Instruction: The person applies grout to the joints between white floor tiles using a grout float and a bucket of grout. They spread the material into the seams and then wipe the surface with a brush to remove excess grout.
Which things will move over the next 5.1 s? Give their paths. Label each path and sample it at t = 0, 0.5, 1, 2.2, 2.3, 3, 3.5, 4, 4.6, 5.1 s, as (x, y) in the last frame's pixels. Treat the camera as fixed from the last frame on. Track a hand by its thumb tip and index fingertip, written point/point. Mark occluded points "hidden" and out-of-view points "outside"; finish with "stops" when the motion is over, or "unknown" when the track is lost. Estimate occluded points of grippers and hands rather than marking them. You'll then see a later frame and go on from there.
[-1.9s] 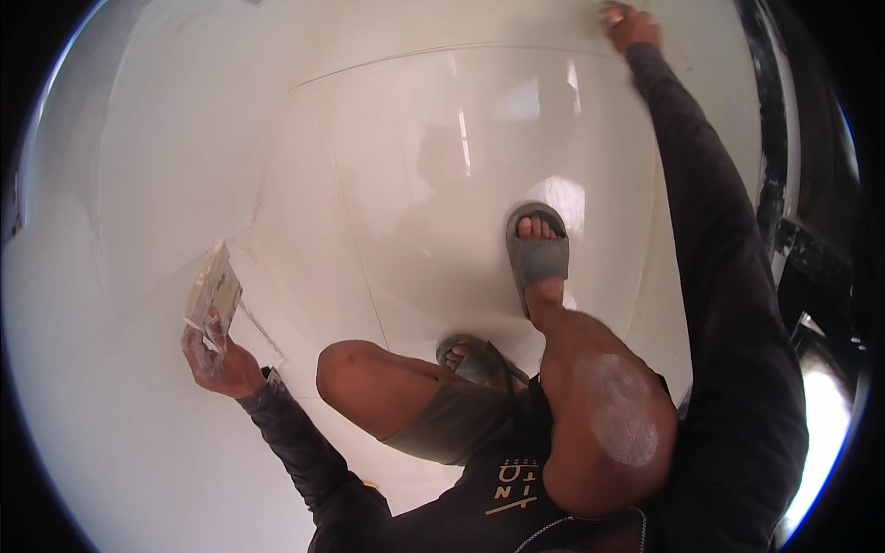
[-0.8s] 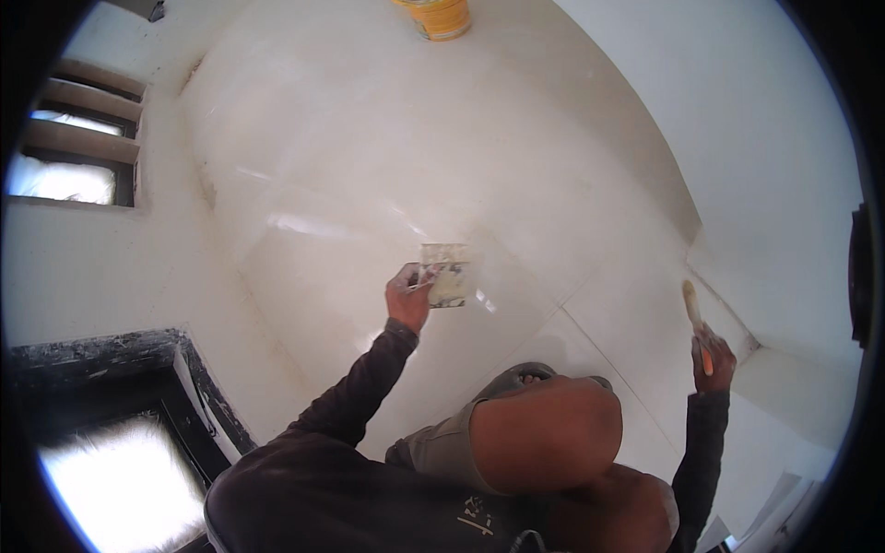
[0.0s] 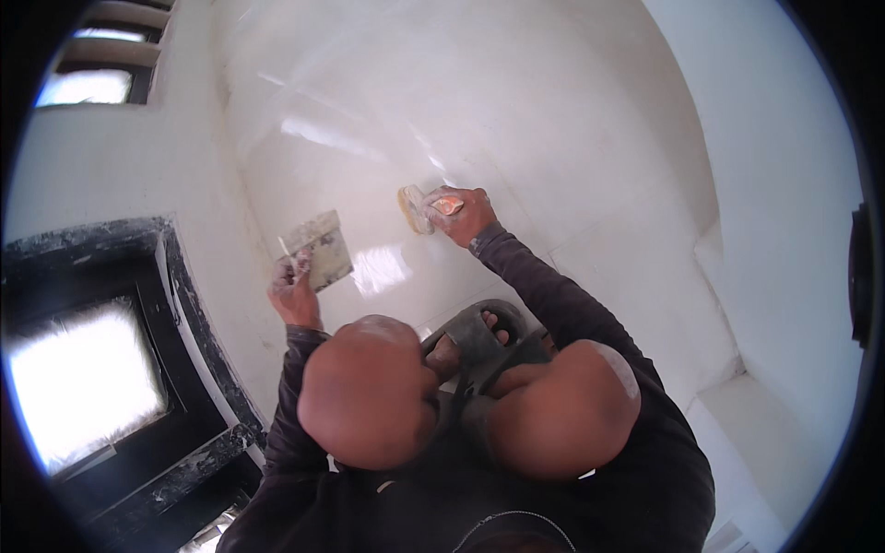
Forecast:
flat grout scraper: (318, 252) (243, 75) (220, 104) (277, 214) (282, 253) (343, 380) (361, 394) (359, 399) (338, 400) (461, 421)
orange-handled paintbrush: (423, 209) (571, 159) (721, 304) (261, 179) (256, 160) (256, 216) (339, 295) (356, 236) (401, 278) (356, 371)
left hand: (301, 253)/(304, 265) (217, 75)/(213, 77) (205, 102)/(204, 105) (271, 229)/(273, 232) (277, 270)/(279, 273) (343, 395)/(347, 401) (359, 407)/(369, 414) (353, 414)/(367, 419) (334, 414)/(347, 414) (462, 435)/(470, 433)
right hand: (428, 213)/(427, 203) (579, 171)/(579, 170) (729, 323)/(731, 313) (270, 181)/(266, 183) (262, 156)/(266, 149) (258, 221)/(254, 221) (345, 273)/(341, 277) (378, 238)/(366, 241) (394, 177)/(384, 167) (365, 363)/(359, 367)

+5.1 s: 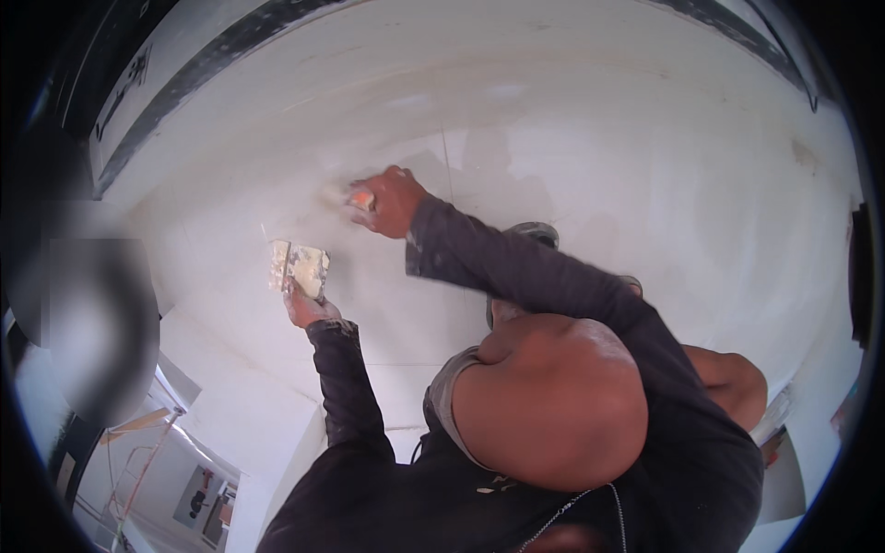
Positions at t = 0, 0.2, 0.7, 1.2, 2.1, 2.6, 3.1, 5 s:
flat grout scraper: (299, 268) (298, 271) (288, 277) (294, 281) (287, 300) (294, 310) (282, 290) (324, 312)
orange-handled paintbrush: (347, 198) (386, 69) (540, 108) (423, 117) (318, 85) (338, 125) (298, 0) outside
left hand: (287, 281)/(287, 274) (291, 294)/(291, 289) (297, 301)/(297, 295) (302, 312)/(300, 307) (312, 317)/(312, 307) (327, 326)/(328, 320) (324, 304)/(326, 298) (336, 320)/(332, 313)
right hand: (359, 219)/(352, 200) (393, 85)/(388, 73) (545, 92)/(533, 100) (423, 117)/(411, 123) (341, 98)/(337, 96) (349, 125)/(344, 131) outside outside

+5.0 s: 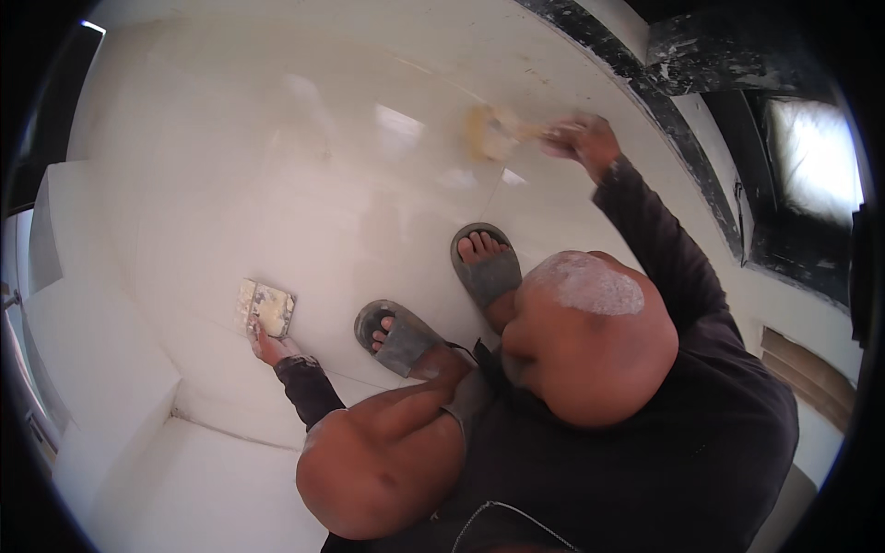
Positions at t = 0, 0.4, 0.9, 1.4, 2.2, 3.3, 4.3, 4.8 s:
flat grout scraper: (267, 307) (271, 312) (267, 323) (248, 331) stops
orange-handled paintbrush: (512, 133) (487, 150) (474, 166) (483, 204) (294, 110) (161, 310) (290, 14) (487, 89)
left hand: (256, 319)/(252, 312) (255, 320)/(249, 313) (263, 318)/(261, 312) (197, 283)/(190, 283) (209, 280)/(193, 275) (218, 288)/(199, 287) stops
right hand: (563, 134)/(558, 132) (481, 159)/(491, 150) (480, 160)/(481, 150) (491, 193)/(479, 196) (292, 109)/(293, 109) (160, 303)/(158, 292) (282, 8)/outside (474, 75)/(496, 65)

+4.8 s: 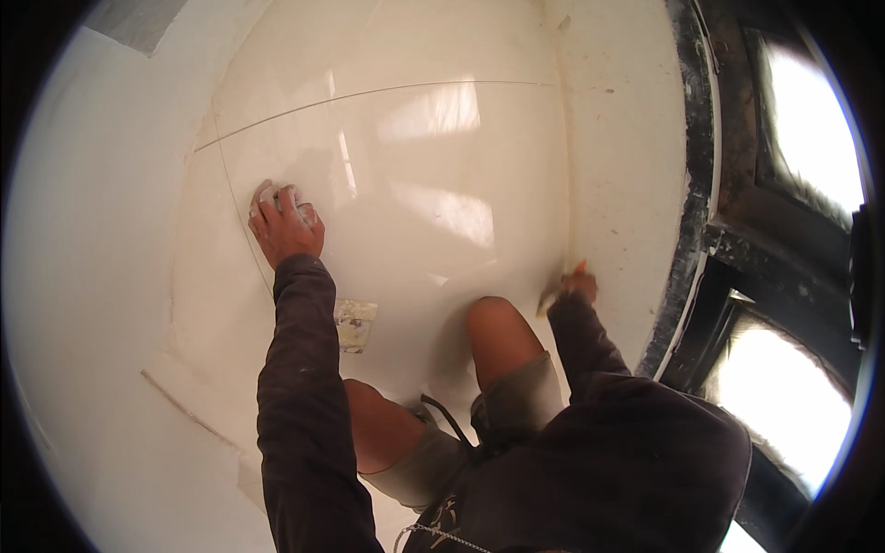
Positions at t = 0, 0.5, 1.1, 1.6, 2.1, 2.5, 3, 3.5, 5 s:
orange-handled paintbrush: (560, 288) outside (563, 28) (585, 81) (563, 72) (520, 50) outside outside (514, 446)
left hand: (297, 206)/(293, 191) (301, 209)/(295, 191) (301, 205)/(295, 188) (304, 203)/(298, 188) (308, 204)/(302, 189) (312, 206)/(306, 191) (316, 206)/(307, 189) (319, 207)/(311, 188) (227, 136)/(219, 130)
right hand: (566, 278)/(576, 282) outside (572, 38)/(580, 37) (579, 60)/(584, 75) (585, 66)/(581, 66) (536, 42)/(531, 42) outside outside (517, 450)/(519, 450)

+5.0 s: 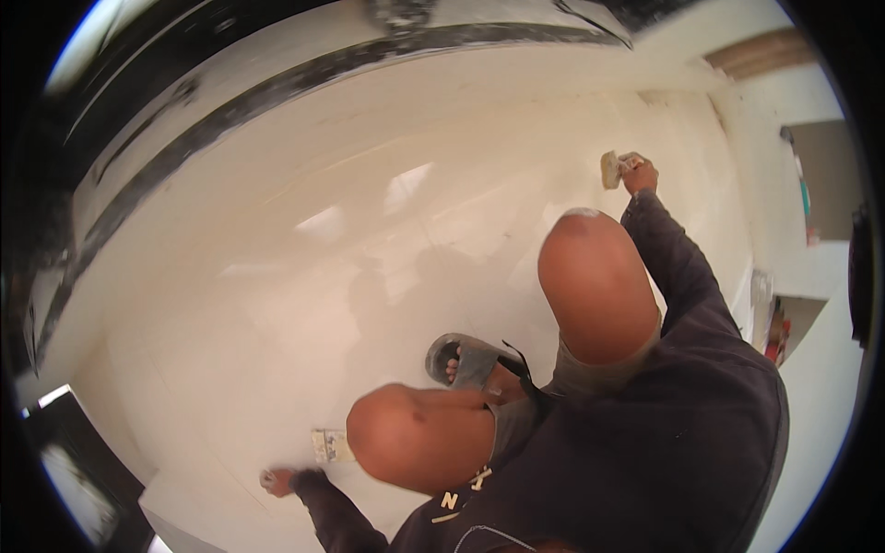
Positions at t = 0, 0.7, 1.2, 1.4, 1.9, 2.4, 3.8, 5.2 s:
flat grout scraper: (330, 445) (330, 445) (330, 445) (330, 445) (330, 445) (330, 445) (329, 400) hidden
orange-handled paintbrush: (618, 167) (635, 181) (490, 243) (580, 221) (647, 356) (657, 290) (344, 219) (339, 247)
yellow grout bucket with stirring rod: (680, 325) (680, 325) (680, 325) (680, 325) (674, 329) (652, 227) (250, 366) (249, 321)
left hand: (263, 470)/(263, 472) (486, 375)/(471, 366) (536, 359)/(525, 363) (524, 350)/(513, 356) (533, 341)/(525, 347) (558, 323)/(556, 326) (308, 429)/(298, 410) (281, 351)/(272, 352)
right hand: (624, 165)/(626, 161) (638, 181)/(640, 179) (508, 243)/(501, 236) (604, 225)/(600, 223) (681, 342)/(674, 345) (666, 250)/(666, 249) (339, 171)/(348, 184) (290, 314)/(278, 317)

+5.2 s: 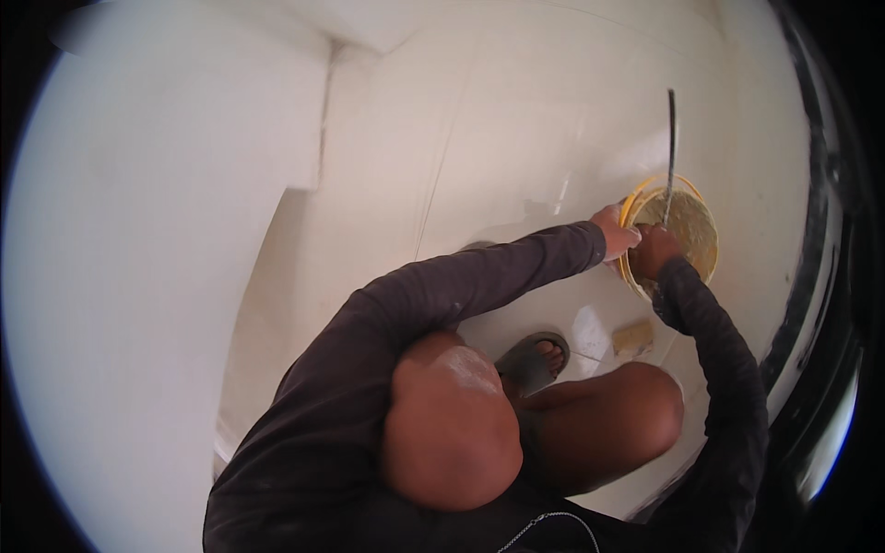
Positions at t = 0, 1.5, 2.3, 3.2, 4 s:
flat grout scraper: hidden (589, 209) (574, 223) (576, 258) (609, 251)
yellow grout bucket with stirring rod: (671, 241) (410, 349) (402, 333) (408, 333) (409, 333)
left hand: (633, 236)/(632, 215) (406, 383)/(392, 352) (401, 370)/(387, 346) (404, 370)/(393, 350) (404, 371)/(392, 352)
right hand: (633, 250)/(638, 235) (600, 237)/(595, 213) (595, 233)/(567, 230) (593, 278)/(567, 270) (631, 250)/(606, 240)

